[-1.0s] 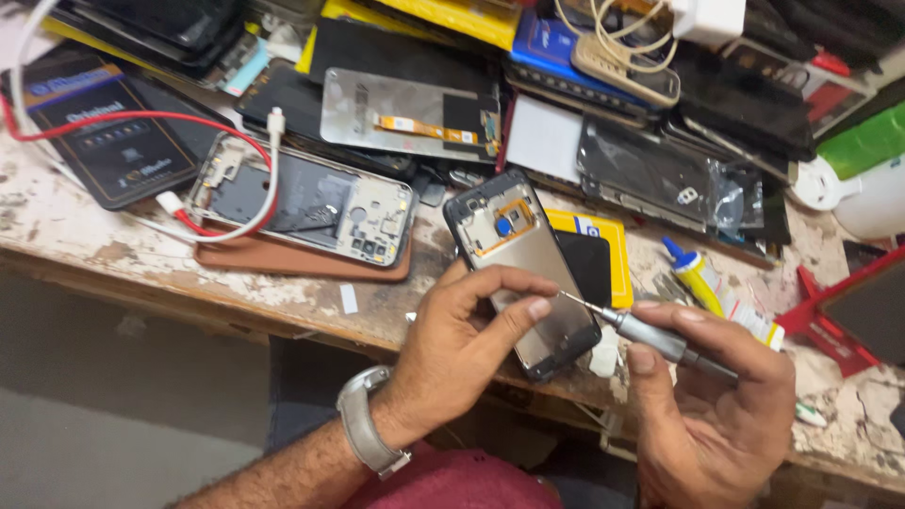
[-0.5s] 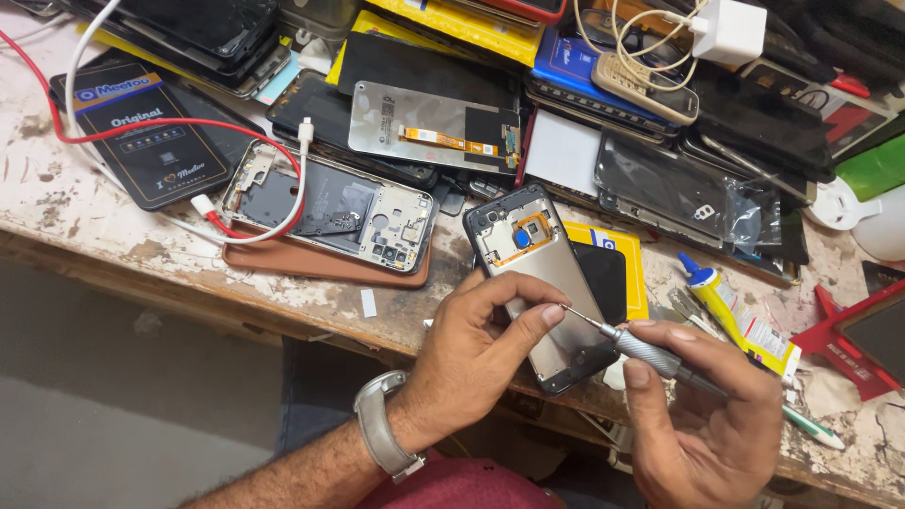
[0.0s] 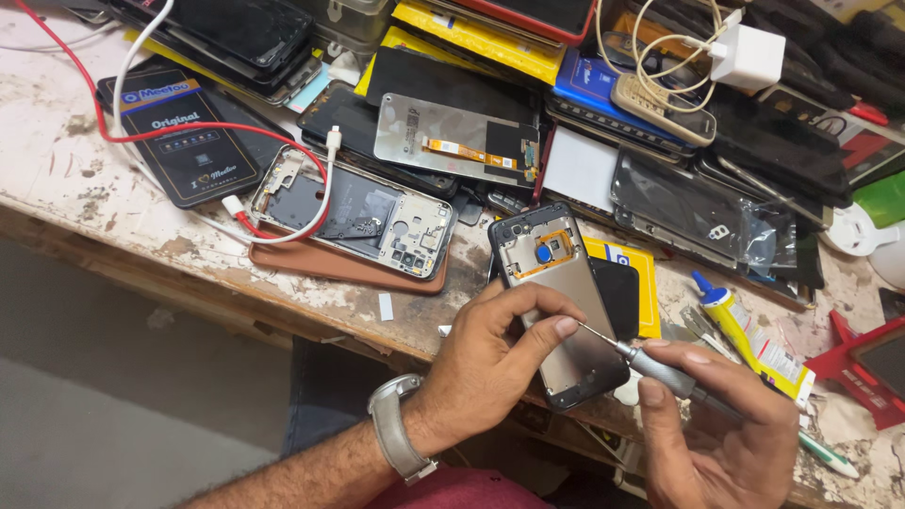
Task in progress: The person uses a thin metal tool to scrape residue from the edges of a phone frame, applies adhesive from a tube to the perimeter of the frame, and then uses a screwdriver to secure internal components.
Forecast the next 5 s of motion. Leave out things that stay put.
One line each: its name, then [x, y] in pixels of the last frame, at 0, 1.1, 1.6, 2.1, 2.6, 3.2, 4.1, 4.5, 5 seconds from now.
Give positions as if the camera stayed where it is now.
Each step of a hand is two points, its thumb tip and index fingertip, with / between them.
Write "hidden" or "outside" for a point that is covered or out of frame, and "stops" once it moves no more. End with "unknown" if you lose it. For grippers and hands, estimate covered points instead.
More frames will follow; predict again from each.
black phone frame with orange flex cable: [559, 305] [569, 316] [560, 317] [556, 317] [550, 315] stops
silver precision screwdriver: [662, 373] [703, 340] [619, 302] [592, 292] [588, 275] [588, 266] [567, 267] stops
left hand: [566, 322]/[569, 317] [561, 334]/[589, 308] [554, 341]/[587, 309] [550, 341]/[579, 314] [548, 342]/[580, 308] [545, 334]/[569, 303] [543, 335]/[567, 299] stops
right hand: [648, 378]/[707, 360] [689, 349]/[755, 324] [609, 320]/[644, 276] [589, 314]/[614, 276] [599, 313]/[612, 253] [604, 304]/[625, 265] [578, 306]/[575, 258] [558, 292]/[564, 247] [564, 302]/[554, 247]

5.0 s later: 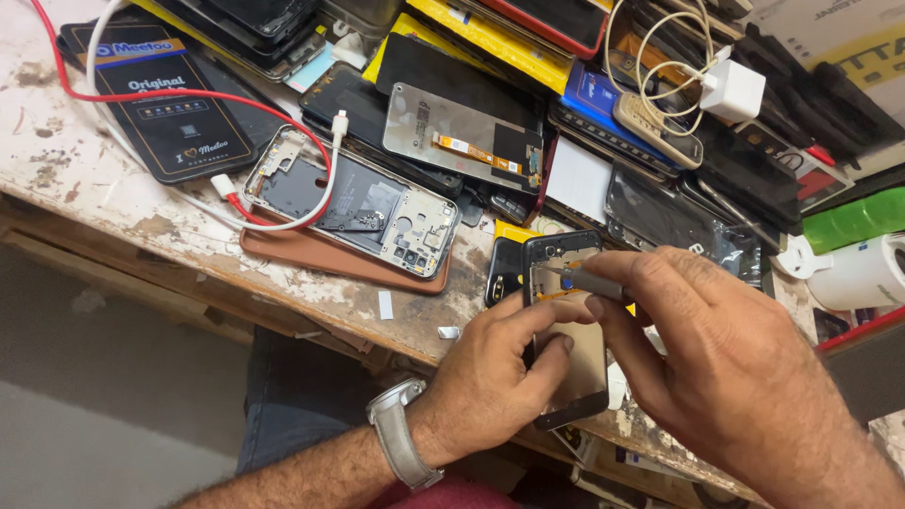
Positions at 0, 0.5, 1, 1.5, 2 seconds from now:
silver precision screwdriver: [601, 286] [582, 278] [589, 274] [587, 275] [600, 283]
right hand: [598, 321]/[596, 265] [589, 306]/[593, 267] [597, 298]/[607, 245] [608, 293]/[610, 243] [611, 308]/[618, 276]

